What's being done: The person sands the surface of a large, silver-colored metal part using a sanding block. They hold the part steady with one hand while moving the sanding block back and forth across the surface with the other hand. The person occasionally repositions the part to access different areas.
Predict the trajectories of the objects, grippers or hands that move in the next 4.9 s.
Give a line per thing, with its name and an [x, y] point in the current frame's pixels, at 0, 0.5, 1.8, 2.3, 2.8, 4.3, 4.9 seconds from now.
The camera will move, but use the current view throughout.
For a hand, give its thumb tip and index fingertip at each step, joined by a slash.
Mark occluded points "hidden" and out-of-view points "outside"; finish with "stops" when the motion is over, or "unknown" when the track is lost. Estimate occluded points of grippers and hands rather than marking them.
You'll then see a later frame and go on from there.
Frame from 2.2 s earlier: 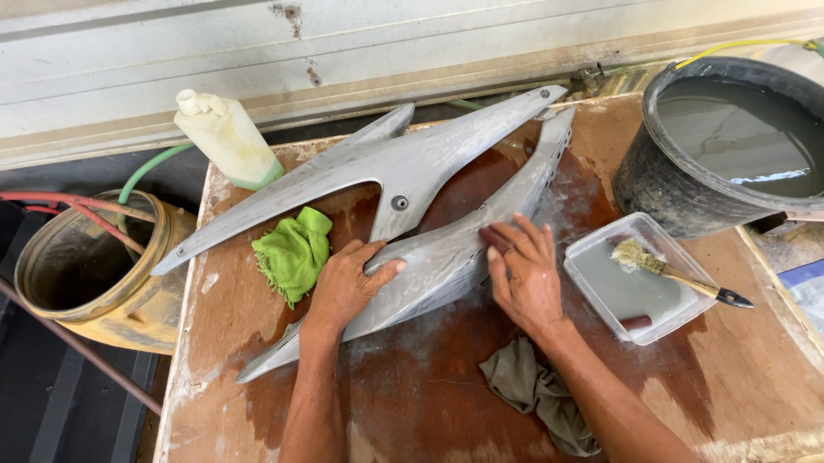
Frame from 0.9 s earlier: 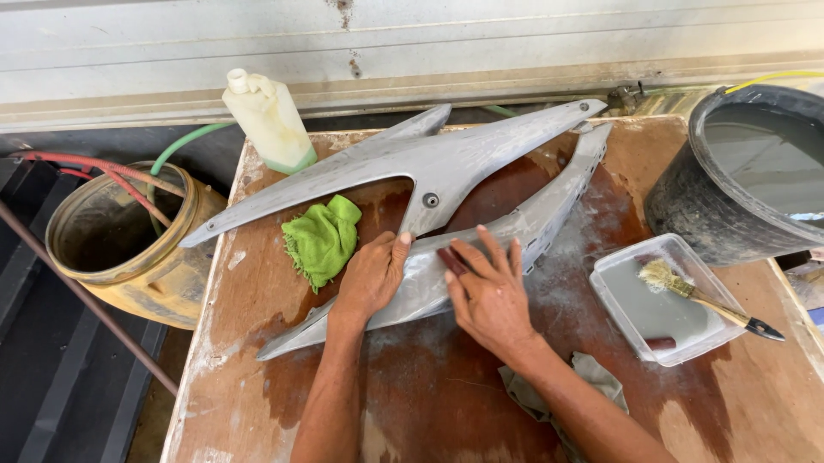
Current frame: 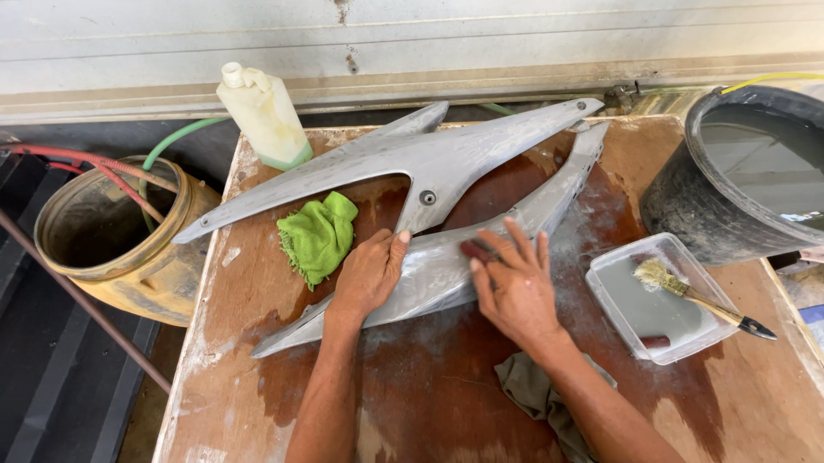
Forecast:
curved silver-gray fairing panel: [440, 264] [437, 266] [435, 269] [434, 270] [432, 269] [456, 257] [459, 257]
dark red sanding block: [476, 252] [483, 254] [467, 263] [457, 275] [446, 289] [496, 258] [502, 255]
left hand: [403, 232]/[398, 266] [403, 232]/[399, 267] [401, 234]/[399, 265] [402, 235]/[399, 263] [402, 234]/[399, 263] [444, 277]/[421, 225] [442, 269]/[427, 236]
right hand: [474, 263]/[480, 272] [480, 265]/[486, 276] [462, 275]/[472, 286] [454, 283]/[457, 295] [442, 300]/[443, 302] [492, 266]/[485, 259] [497, 261]/[493, 257]

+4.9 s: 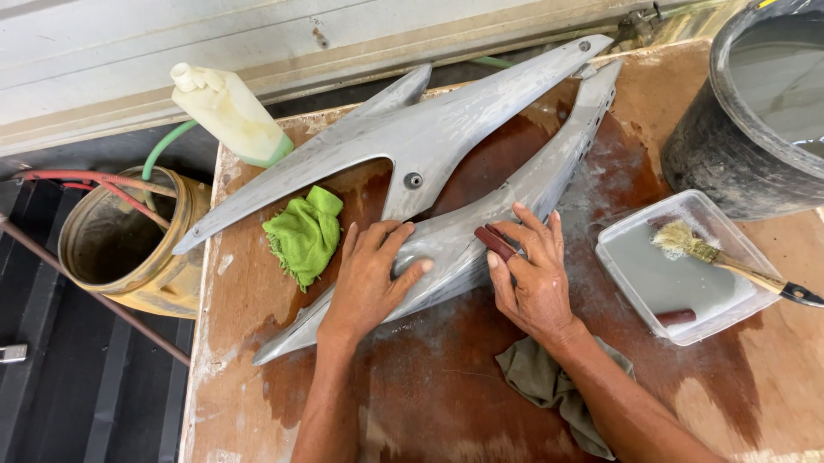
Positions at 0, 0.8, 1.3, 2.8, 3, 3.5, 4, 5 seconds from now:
curved silver-gray fairing panel: [449, 248] [443, 250] [443, 251] [438, 253] [439, 255] [440, 253] [437, 254] [425, 260]
dark red sanding block: [494, 243] [491, 252] [473, 269] [470, 272] [511, 240] [497, 242] [494, 238] [452, 257]
left hand: [430, 265]/[413, 228] [417, 258]/[413, 228] [417, 260]/[413, 228] [410, 258]/[412, 231] [433, 268]/[417, 231] [437, 270]/[426, 230] [420, 262]/[427, 231] [421, 265]/[427, 232]
right hand: [489, 251]/[486, 245] [487, 260]/[484, 259] [467, 278]/[469, 278] [465, 281]/[466, 282] [506, 251]/[505, 253] [490, 251]/[494, 260] [488, 246]/[492, 254] [448, 267]/[457, 275]

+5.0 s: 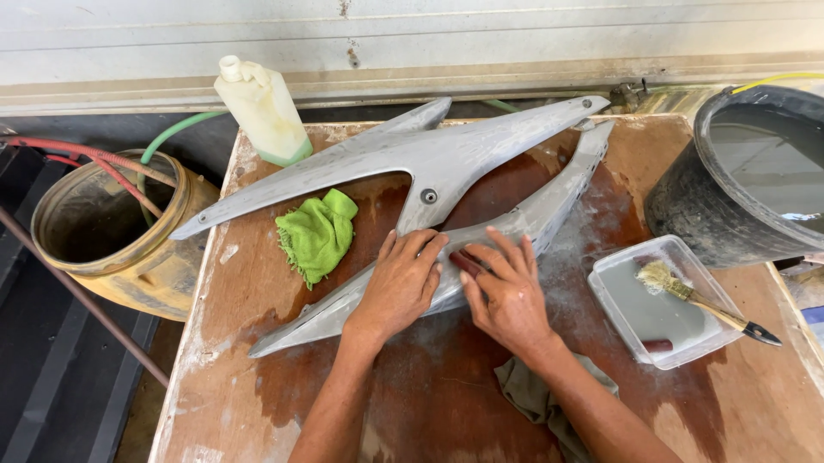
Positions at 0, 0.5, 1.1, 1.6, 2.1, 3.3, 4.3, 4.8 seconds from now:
curved silver-gray fairing panel: [440, 265] [438, 267] [443, 264] [460, 260] [464, 255] stops
dark red sanding block: [466, 265] [483, 248] [530, 226] [525, 237] [512, 248] [523, 248] [507, 262] [507, 264]
left hand: [437, 268]/[445, 239] [438, 270]/[445, 241] [443, 266]/[448, 237] [482, 286]/[486, 247] [487, 282]/[486, 238] [489, 286]/[487, 240] [489, 287]/[480, 237] [488, 287]/[479, 237]
right hand: [463, 273]/[468, 282] [482, 258]/[485, 264] [527, 235]/[525, 245] [522, 245]/[521, 247] [510, 253]/[507, 255] [520, 254]/[515, 255] [505, 267]/[501, 265] [504, 268]/[502, 269]

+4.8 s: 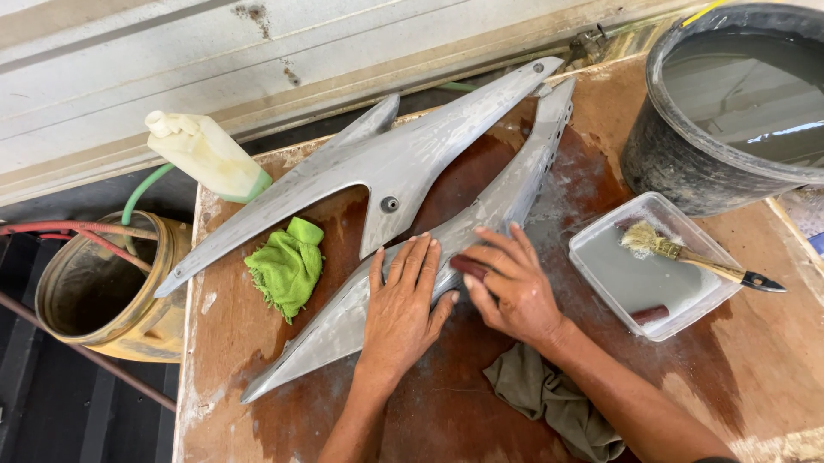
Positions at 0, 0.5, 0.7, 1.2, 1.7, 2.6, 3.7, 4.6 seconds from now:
curved silver-gray fairing panel: [427, 268] [427, 268] [425, 266] [427, 266] [426, 267] [417, 270] [409, 273] [397, 278]
dark red sanding block: [469, 268] [477, 260] [459, 280] [453, 290] [467, 266] [456, 250] [410, 251] [370, 264]
left hand: [455, 294]/[436, 244] [455, 294]/[436, 245] [452, 297]/[436, 244] [450, 302]/[429, 236] [456, 296]/[428, 234] [456, 296]/[431, 234] [369, 251]/[369, 264] [332, 248]/[349, 233]
right hand: [465, 273]/[465, 273] [472, 266]/[475, 269] [454, 290]/[460, 292] [450, 299]/[453, 300] [462, 273]/[465, 277] [449, 260]/[458, 268] [408, 269]/[419, 269] [368, 284]/[380, 283]

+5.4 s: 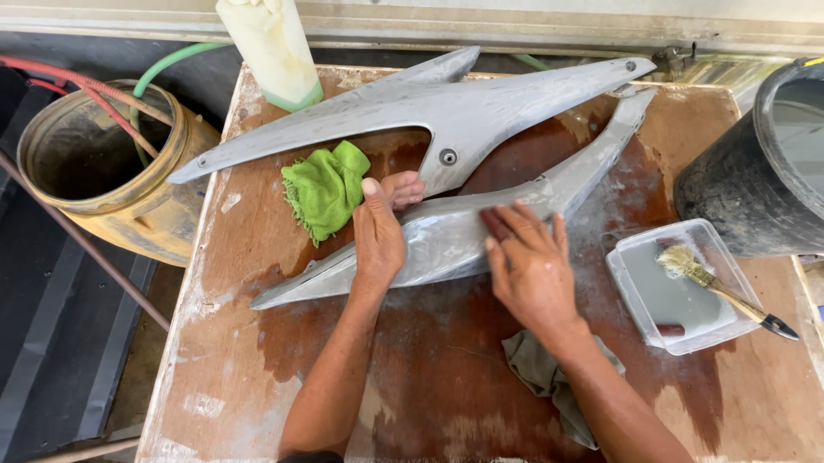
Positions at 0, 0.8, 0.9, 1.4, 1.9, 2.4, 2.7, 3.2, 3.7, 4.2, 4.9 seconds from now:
curved silver-gray fairing panel: [456, 235] [463, 227] [464, 227] [465, 226] [468, 225] [477, 224] stops
dark red sanding block: [494, 224] [477, 251] [478, 250] [480, 249] [488, 244] [498, 245] [527, 225] [520, 234] [516, 238] [505, 247] [504, 249]
left hand: [363, 182]/[417, 177] [441, 200]/[438, 197] stops
right hand: [489, 240]/[492, 246] [473, 262]/[473, 259] [476, 261]/[476, 256] [474, 260]/[474, 253] [484, 251]/[482, 246] [493, 251]/[492, 253] [522, 230]/[522, 235] [515, 238]/[514, 238] [509, 246]/[508, 242] [502, 253]/[499, 247] [499, 257]/[498, 247]

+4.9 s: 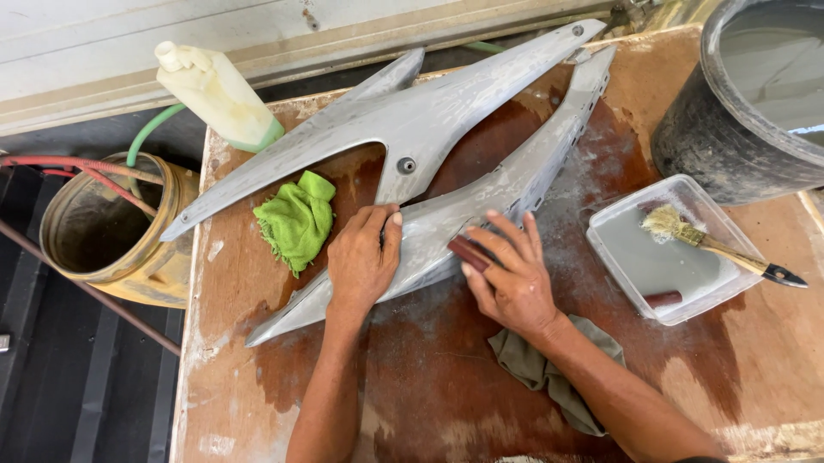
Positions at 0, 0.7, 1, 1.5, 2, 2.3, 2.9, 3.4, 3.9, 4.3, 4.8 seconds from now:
dark red sanding block: [469, 253] [441, 277] [460, 259] [457, 262] [441, 270] [463, 244] [431, 276] [437, 269] [447, 251] [442, 251] [449, 234]
right hand: [465, 263]/[463, 253] [442, 284]/[430, 267] [457, 269]/[449, 253] [455, 271]/[447, 256] [441, 280]/[431, 260] [462, 256]/[455, 238] [431, 287]/[423, 275] [439, 277]/[429, 261] [444, 258]/[444, 252] [440, 261]/[447, 263] [447, 245]/[454, 247]

